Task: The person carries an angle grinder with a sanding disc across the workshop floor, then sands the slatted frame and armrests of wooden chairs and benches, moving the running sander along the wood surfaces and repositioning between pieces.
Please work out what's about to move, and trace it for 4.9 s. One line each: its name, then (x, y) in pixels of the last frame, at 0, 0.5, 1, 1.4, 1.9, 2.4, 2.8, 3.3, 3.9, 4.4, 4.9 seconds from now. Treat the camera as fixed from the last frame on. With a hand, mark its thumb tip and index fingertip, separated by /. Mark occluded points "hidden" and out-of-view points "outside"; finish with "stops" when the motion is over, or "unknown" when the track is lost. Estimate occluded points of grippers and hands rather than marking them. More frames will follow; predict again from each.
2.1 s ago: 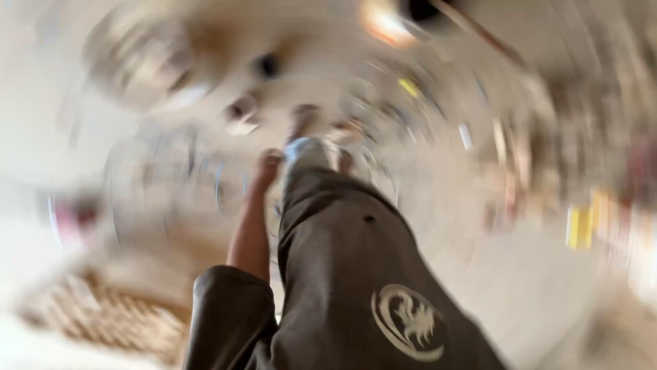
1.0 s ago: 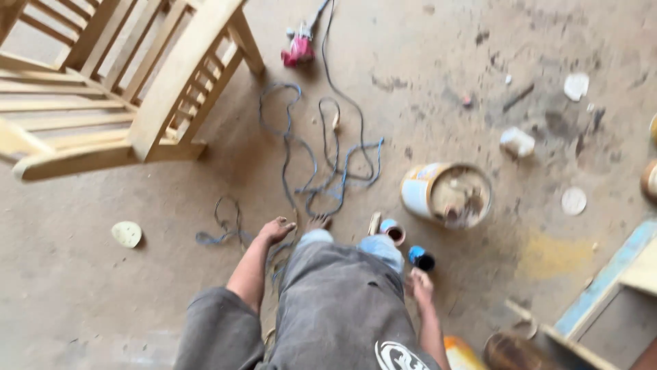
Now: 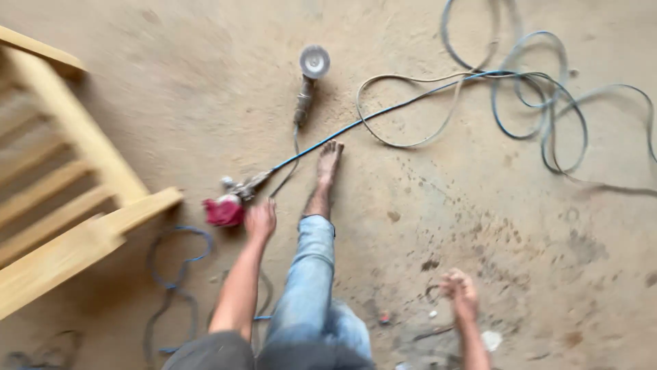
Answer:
angle grinder with red sanding disc: (309, 84) (305, 110) (437, 29) outside outside outside outside outside outside outside outside
left hand: (283, 190)/(276, 198) (318, 110)/(294, 93) (433, 25)/(412, 21) outside outside outside outside outside outside outside outside
right hand: (448, 259)/(444, 253) (412, 251)/(406, 258) (474, 46)/(445, 49) outside outside outside outside outside outside outside outside

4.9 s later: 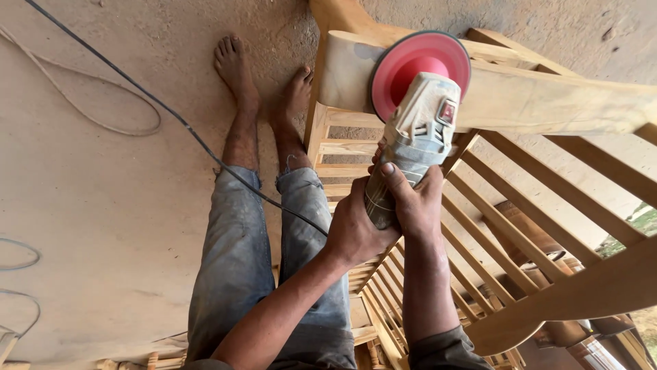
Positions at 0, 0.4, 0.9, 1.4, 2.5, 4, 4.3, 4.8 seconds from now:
angle grinder with red sanding disc: (418, 132) (432, 133) (469, 137) (442, 126) (462, 163) (469, 154) (373, 129) (471, 154)
left hand: (405, 219)/(379, 184) (416, 221)/(388, 182) (437, 218)/(410, 184) (413, 215)/(392, 171) (411, 234)/(395, 199) (415, 226)/(399, 187) (371, 214)/(346, 176) (423, 224)/(406, 185)
right hand: (385, 167)/(388, 148) (397, 168)/(400, 149) (437, 165)/(436, 147) (406, 163)/(409, 145) (423, 185)/(423, 170) (418, 178)/(428, 158) (340, 166)/(350, 147) (432, 171)/(438, 155)

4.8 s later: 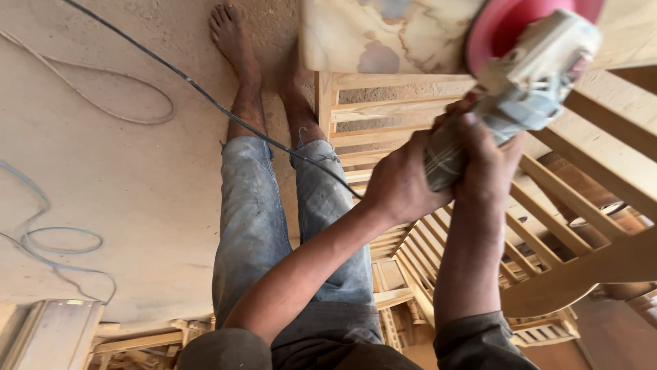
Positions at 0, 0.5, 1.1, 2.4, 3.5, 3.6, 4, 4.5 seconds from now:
angle grinder with red sanding disc: (518, 87) (399, 86) (472, 104) (392, 83) (440, 100) (453, 100) (454, 98) (486, 116)
left hand: (457, 185)/(433, 139) (398, 190)/(378, 144) (428, 197)/(406, 150) (383, 182)/(354, 141) (410, 196)/(382, 148) (412, 196)/(384, 150) (408, 194)/(382, 152) (424, 204)/(403, 158)
right hand: (464, 118)/(472, 95) (357, 141)/(368, 112) (417, 138)/(433, 112) (348, 130)/(366, 100) (385, 139)/(398, 115) (392, 137)/(405, 115) (391, 135)/(407, 111) (424, 146)/(439, 121)

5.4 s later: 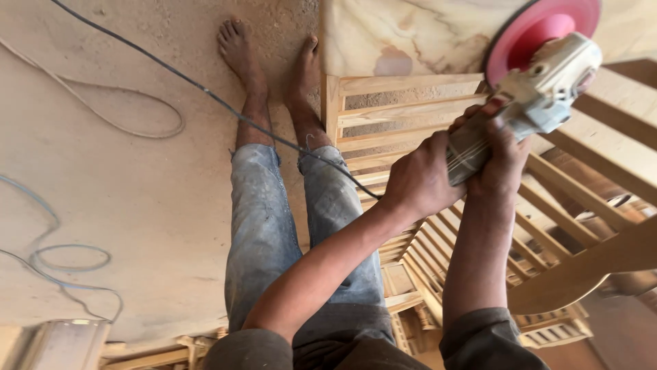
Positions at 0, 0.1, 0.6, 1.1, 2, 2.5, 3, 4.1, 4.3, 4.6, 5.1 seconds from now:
angle grinder with red sanding disc: (532, 95) (539, 101) (353, 83) (430, 98) (536, 122) (390, 113) (522, 126) (485, 121) (392, 115) (433, 124) (428, 94)
left hand: (464, 180)/(445, 141) (464, 181)/(448, 142) (380, 182)/(344, 135) (420, 186)/(389, 151) (478, 201)/(465, 154) (411, 191)/(379, 160) (478, 200)/(453, 167) (446, 202)/(427, 161) (402, 196)/(374, 165) (423, 201)/(398, 167) (421, 185)/(398, 152)
right hand: (490, 120)/(489, 103) (497, 122)/(495, 106) (323, 136)/(342, 102) (390, 142)/(402, 116) (485, 146)/(497, 128) (368, 159)/(381, 130) (479, 149)/(485, 128) (437, 155)/(445, 130) (366, 165)/(378, 137) (398, 164)/(410, 135) (391, 141)/(402, 119)

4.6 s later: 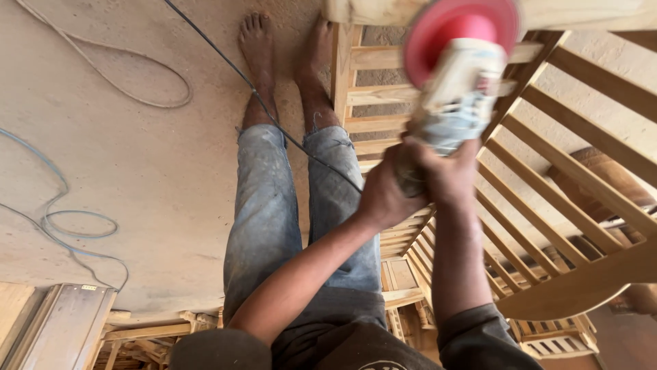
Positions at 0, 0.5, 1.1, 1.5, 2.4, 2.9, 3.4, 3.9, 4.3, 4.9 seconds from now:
angle grinder with red sanding disc: (457, 100) (454, 61) (436, 60) (564, 63) (365, 33) (405, 58) (478, 74) (448, 43) (413, 40) (465, 54)
left hand: (437, 188)/(412, 149) (437, 168)/(414, 130) (451, 164)/(417, 122) (504, 161)/(481, 115) (402, 139)/(366, 98) (425, 160)/(386, 122) (454, 171)/(425, 132) (433, 156)/(402, 107) (422, 148)/(384, 106) (449, 158)/(413, 118)
right hand: (412, 142)/(428, 111) (407, 114)/(421, 89) (409, 116)/(420, 82) (515, 99)/(520, 74) (342, 93)/(357, 63) (372, 109)/(379, 85) (436, 117)/(447, 88) (402, 96)/(414, 73) (375, 92)/(387, 67) (418, 100)/(429, 74)

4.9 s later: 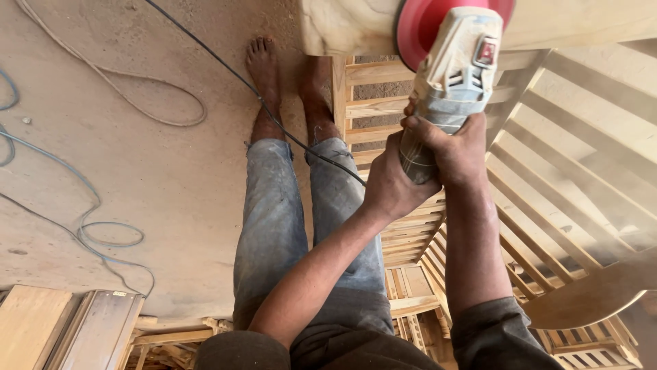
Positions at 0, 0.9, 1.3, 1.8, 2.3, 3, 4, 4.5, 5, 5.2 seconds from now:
angle grinder with red sanding disc: (454, 77) (368, 92) (375, 101) (506, 115) (450, 128) (486, 98) (435, 142) (434, 117) (520, 175) (547, 214)
left hand: (445, 174)/(410, 135) (396, 176)/(370, 141) (404, 185)/(369, 143) (467, 197)/(445, 158) (426, 206)/(409, 164) (445, 186)/(433, 154) (381, 241)/(364, 193) (388, 239)/(365, 185) (420, 293)/(395, 223) (411, 312)/(398, 239)
right hand: (409, 122)/(419, 97) (348, 142)/(358, 116) (351, 149)/(362, 118) (462, 150)/(467, 128) (411, 163)/(423, 136) (428, 138)/(447, 117) (369, 172)/(389, 154) (367, 161)/(394, 140) (411, 216)/(451, 189) (436, 245)/(473, 214)

